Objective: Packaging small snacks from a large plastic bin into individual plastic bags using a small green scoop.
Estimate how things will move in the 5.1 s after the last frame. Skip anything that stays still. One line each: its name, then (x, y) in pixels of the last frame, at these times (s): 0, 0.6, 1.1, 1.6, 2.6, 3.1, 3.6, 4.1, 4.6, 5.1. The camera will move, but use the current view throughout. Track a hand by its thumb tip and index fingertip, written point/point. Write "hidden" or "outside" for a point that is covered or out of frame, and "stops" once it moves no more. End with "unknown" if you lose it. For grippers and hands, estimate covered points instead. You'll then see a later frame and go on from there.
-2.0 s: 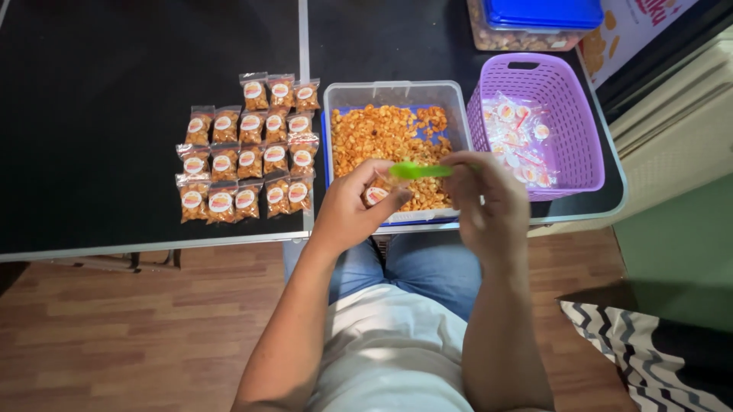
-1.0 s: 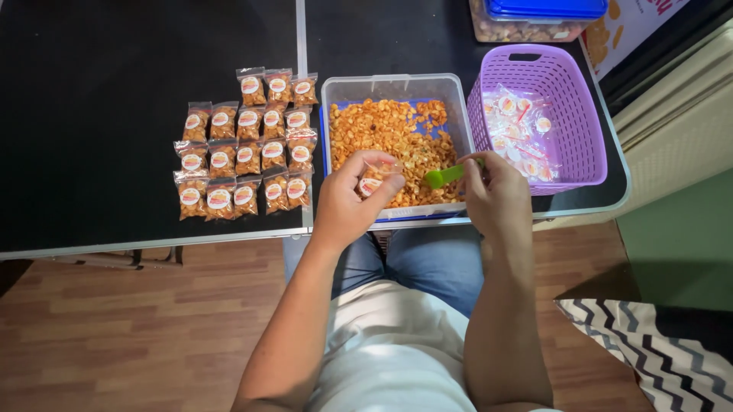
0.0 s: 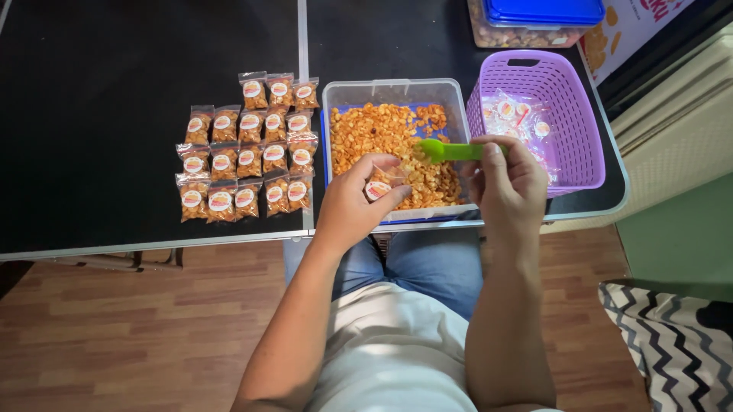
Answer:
small green scoop: (454, 151) (412, 157) (436, 136) (425, 144) (403, 158) stops
small labeled plastic snack bag: (380, 187) (378, 186) (374, 187) (383, 186) (391, 192) (396, 188) (394, 184) (390, 186) stops
left hand: (408, 192)/(398, 163) (405, 188)/(398, 162) (397, 181)/(396, 166) (391, 162)/(391, 152) (390, 167)/(392, 164) (396, 176)/(395, 160) (400, 174)/(399, 160) (391, 169)/(392, 164) stops
right hand: (489, 148)/(469, 142) (452, 168)/(437, 159) (462, 156)/(451, 144) (402, 168)/(403, 163) (401, 167)/(400, 168) (410, 160)/(408, 171) (410, 164)/(406, 164) (400, 168)/(401, 166) stops

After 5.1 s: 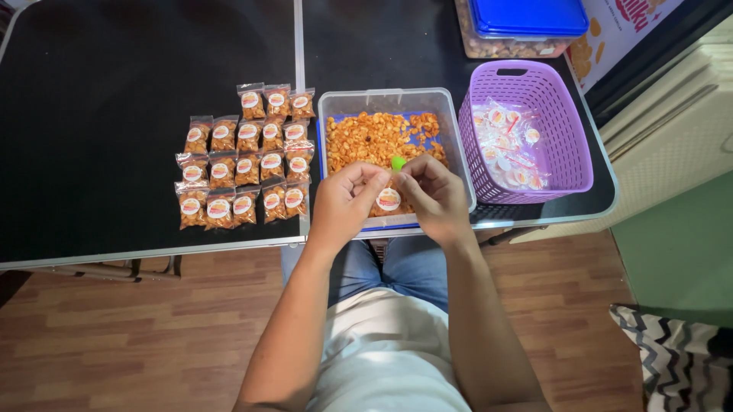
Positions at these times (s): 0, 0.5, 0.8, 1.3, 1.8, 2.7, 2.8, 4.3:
small green scoop: (399, 166) (400, 163) (399, 164) (400, 163) (399, 162) (404, 177) (405, 175) (410, 181)
small labeled plastic snack bag: (388, 197) (392, 193) (390, 195) (390, 193) (391, 193) (216, 84) (216, 92) (233, 99)
left hand: (385, 175)/(389, 176) (387, 174)/(390, 170) (385, 177)/(390, 173) (382, 174)/(386, 170) (386, 180)/(388, 175) (222, 87)/(208, 81) (219, 89)/(207, 85) (368, 151)/(385, 172)
right hand: (396, 174)/(395, 178) (402, 171)/(400, 176) (393, 173)/(392, 175) (404, 166)/(395, 169) (404, 174)/(397, 170) (415, 165)/(410, 150) (415, 166)/(410, 152) (519, 116)/(516, 115)

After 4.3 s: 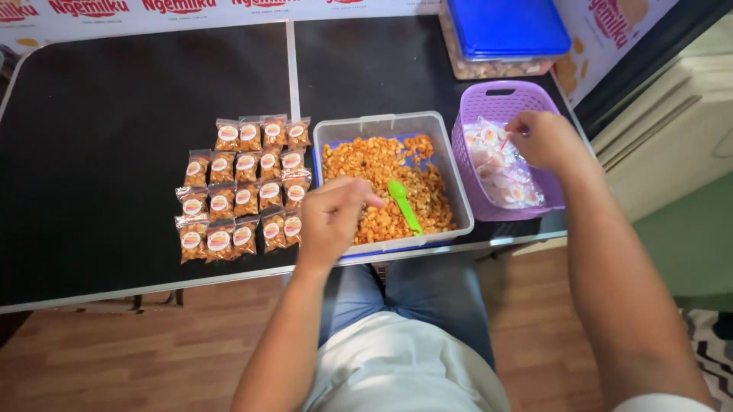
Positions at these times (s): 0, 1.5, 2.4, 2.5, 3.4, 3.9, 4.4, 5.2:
small labeled plastic snack bag: hidden (502, 153) (500, 152) (503, 151) (500, 149) (480, 124) (400, 182) (405, 181)
left hand: (364, 182)/(382, 201) (394, 193)/(402, 206) (396, 195)/(385, 230) (397, 194)/(386, 230) (395, 195)/(383, 232) (381, 187)/(380, 194) (356, 189)/(366, 187) (367, 182)/(375, 180)
right hand: (513, 133)/(510, 132) (508, 142)/(515, 140) (514, 142)/(517, 137) (514, 140)/(515, 132) (507, 140)/(505, 137) (497, 115)/(504, 115) (415, 174)/(417, 163) (424, 166)/(420, 161)

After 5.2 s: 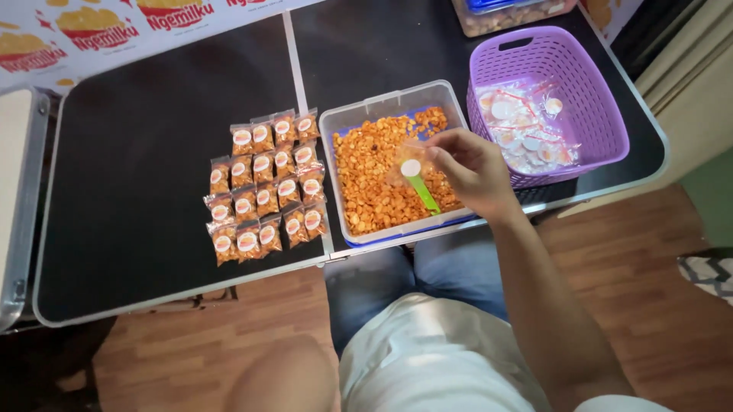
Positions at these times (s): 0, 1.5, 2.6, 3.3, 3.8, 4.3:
small labeled plastic snack bag: (410, 167) (413, 175) (371, 166) (377, 165) (384, 164) (394, 159)
left hand: (361, 177)/(370, 173) (391, 183)/(387, 173) (391, 180)/(389, 168) (392, 184)/(393, 170) (390, 181)/(391, 172) (388, 178)/(388, 175)

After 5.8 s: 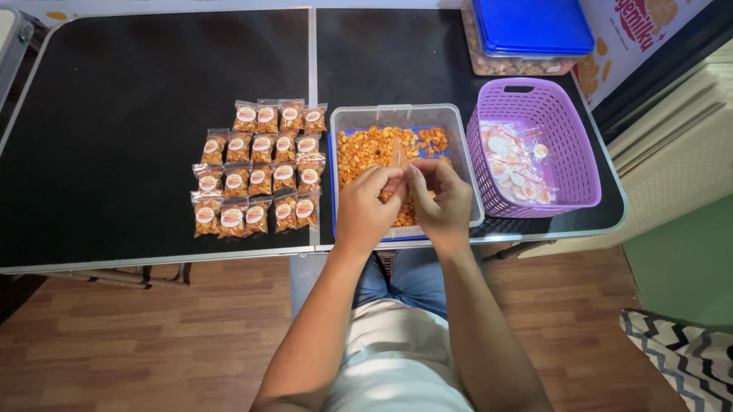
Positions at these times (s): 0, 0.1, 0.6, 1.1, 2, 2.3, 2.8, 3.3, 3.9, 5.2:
small labeled plastic snack bag: (399, 158) (396, 158) (403, 179) (393, 179) (390, 201) (385, 205) (376, 201) (377, 206) (371, 189) (378, 179)
left hand: (403, 183)/(405, 176) (404, 183)/(406, 177) (407, 199)/(412, 143) (412, 197)/(412, 157) (413, 217)/(417, 204) (404, 204)/(412, 201) (399, 187)/(408, 185) (392, 194)/(406, 191) (400, 211)/(406, 185) (393, 179)/(385, 146)
right hand: (413, 168)/(411, 169) (414, 169)/(411, 168) (420, 169)/(413, 168) (419, 173)/(419, 166) (406, 193)/(404, 199) (405, 188)/(406, 202) (390, 201)/(406, 197) (391, 209)/(397, 207) (395, 213)/(392, 200) (434, 195)/(437, 187)

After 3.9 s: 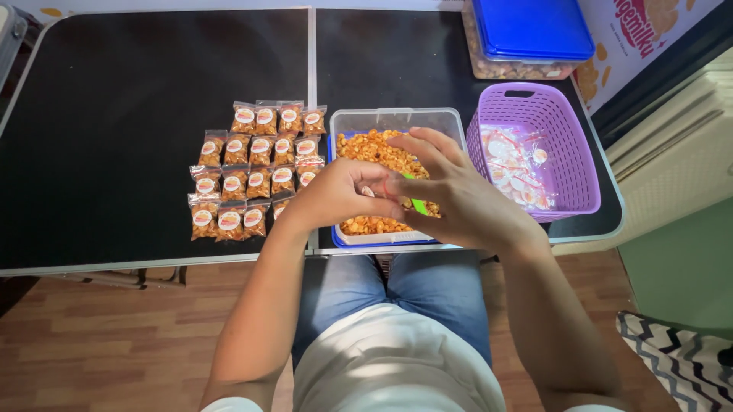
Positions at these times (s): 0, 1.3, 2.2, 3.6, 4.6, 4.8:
small green scoop: (417, 199) (422, 185) (402, 136) (442, 180) (428, 175) (427, 176)
small labeled plastic snack bag: (371, 192) (378, 181) (391, 194) (393, 209) (390, 203) (389, 199)
left hand: (400, 215)/(407, 188) (393, 182)/(386, 149) (404, 201)/(394, 169) (406, 199)/(402, 172) (424, 203)/(409, 168) (421, 200)/(411, 167)
right hand: (395, 217)/(393, 204) (433, 197)/(437, 189) (415, 126)/(405, 136) (472, 161)/(452, 160) (450, 161)/(432, 162) (446, 166)/(428, 165)

